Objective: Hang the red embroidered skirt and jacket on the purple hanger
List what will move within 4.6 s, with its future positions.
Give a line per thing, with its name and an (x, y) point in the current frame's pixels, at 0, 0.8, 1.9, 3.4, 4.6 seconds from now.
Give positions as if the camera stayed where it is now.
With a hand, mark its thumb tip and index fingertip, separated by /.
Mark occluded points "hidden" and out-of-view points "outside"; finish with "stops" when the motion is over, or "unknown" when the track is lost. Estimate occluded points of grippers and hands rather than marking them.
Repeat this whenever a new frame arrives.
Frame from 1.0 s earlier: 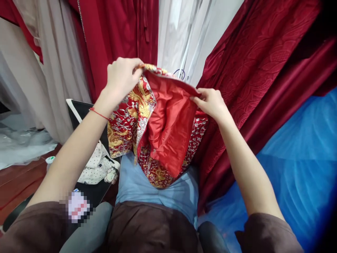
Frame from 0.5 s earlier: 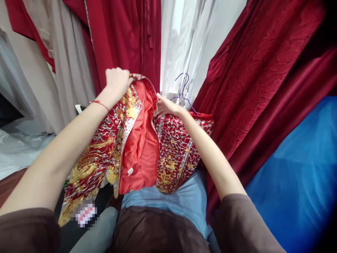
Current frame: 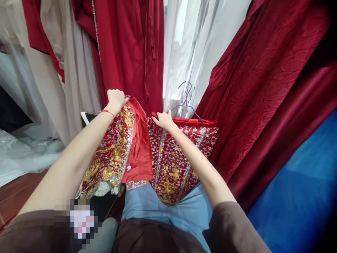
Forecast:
red and gold embroidered jacket: (120, 148) (140, 137) (148, 128) (159, 116) (153, 116)
left hand: (136, 95)/(123, 96) (177, 100)/(168, 99) (179, 101)/(168, 106) (152, 105)/(153, 106) (148, 91)/(146, 91)
right hand: (152, 116)/(158, 116) (191, 106)/(186, 105) (180, 119)/(184, 122) (189, 105)/(192, 111) (188, 109)/(193, 114)

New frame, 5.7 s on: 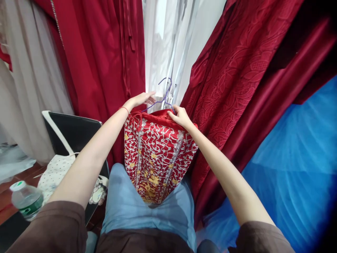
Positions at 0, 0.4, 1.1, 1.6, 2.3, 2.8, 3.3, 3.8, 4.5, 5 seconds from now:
red and gold embroidered jacket: (155, 116) (158, 114) (141, 107) (145, 115) (129, 110) (134, 127) (132, 127) (133, 139) (137, 137) (144, 133)
left hand: (157, 99)/(156, 103) (145, 118)/(145, 118) (122, 84)/(127, 86) (125, 114)/(121, 112) (116, 85)/(117, 83) (139, 99)/(139, 95) (135, 98)/(134, 90) (156, 120)/(158, 114) (180, 108)/(178, 110) (177, 110)/(175, 112)
right hand: (168, 111)/(174, 113) (168, 104)/(172, 107) (167, 108)/(170, 107) (168, 112)/(171, 110) (171, 111)/(173, 111) (177, 112)/(180, 117) (182, 110)/(179, 118) (178, 116)/(177, 119) (183, 109)/(185, 109) (206, 119)/(201, 119)

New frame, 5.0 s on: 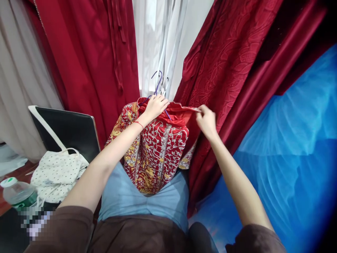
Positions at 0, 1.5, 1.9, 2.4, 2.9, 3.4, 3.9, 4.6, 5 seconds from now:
red and gold embroidered jacket: (137, 126) (157, 137) (152, 140) (145, 138) (148, 135) (148, 136) (149, 133) stops
left hand: (168, 103)/(167, 105) (165, 103)/(165, 103) (166, 102)/(163, 99) (165, 100)/(164, 96) (164, 109)/(159, 109) (144, 111)/(147, 107) (148, 97)/(147, 97) (141, 133)/(142, 129) (133, 166)/(134, 166)
right hand: (196, 112)/(192, 112) (175, 143)/(176, 143) (171, 136)/(170, 136) (148, 130)/(148, 131) (153, 138)/(154, 137) (159, 115)/(156, 105) (163, 102)/(164, 103) (160, 135)/(159, 130) (152, 165)/(152, 169)

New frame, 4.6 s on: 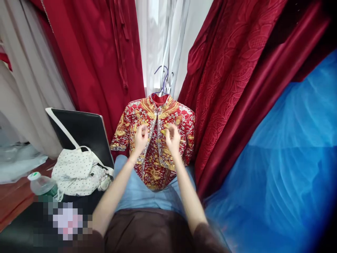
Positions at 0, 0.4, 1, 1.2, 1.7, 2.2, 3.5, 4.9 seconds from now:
left hand: (148, 129)/(147, 125) (141, 162)/(141, 161) (146, 162)/(144, 163) (148, 163)/(146, 164) (152, 165)/(152, 167) (152, 166)/(152, 167) (152, 167)/(151, 166) (151, 168)/(152, 169)
right hand: (166, 130)/(165, 125) (159, 161)/(159, 164) (157, 163)/(158, 165) (157, 163)/(159, 166) (152, 169)/(154, 167) (153, 169)/(154, 166) (152, 168)/(154, 167) (151, 168)/(152, 172)

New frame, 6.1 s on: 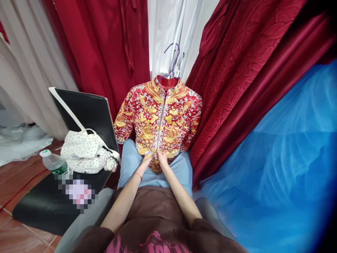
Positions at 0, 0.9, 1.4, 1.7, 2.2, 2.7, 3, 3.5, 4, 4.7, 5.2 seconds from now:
left hand: (156, 155)/(154, 154) (156, 131)/(157, 130) (159, 134)/(158, 134) (158, 136)/(157, 132) (156, 137)/(157, 134) (156, 137)/(157, 134) (158, 135)/(157, 133) (162, 135)/(161, 135) (163, 137)/(162, 137) (159, 127)/(158, 128) (150, 88)/(145, 84)
right hand: (155, 148)/(155, 154) (156, 126)/(157, 130) (161, 126)/(161, 134) (157, 127)/(160, 135) (157, 129)/(157, 133) (157, 129)/(156, 132) (159, 125)/(157, 128) (164, 96)/(163, 99) (164, 103)/(163, 108) (164, 101)/(171, 101) (186, 101)/(194, 91)

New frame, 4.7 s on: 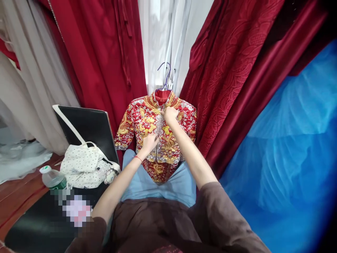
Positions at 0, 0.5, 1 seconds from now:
left hand: (158, 137)/(157, 138) (147, 101)/(142, 97) (142, 95)/(139, 100)
right hand: (160, 112)/(167, 112) (181, 111)/(188, 102) (186, 104)/(189, 107)

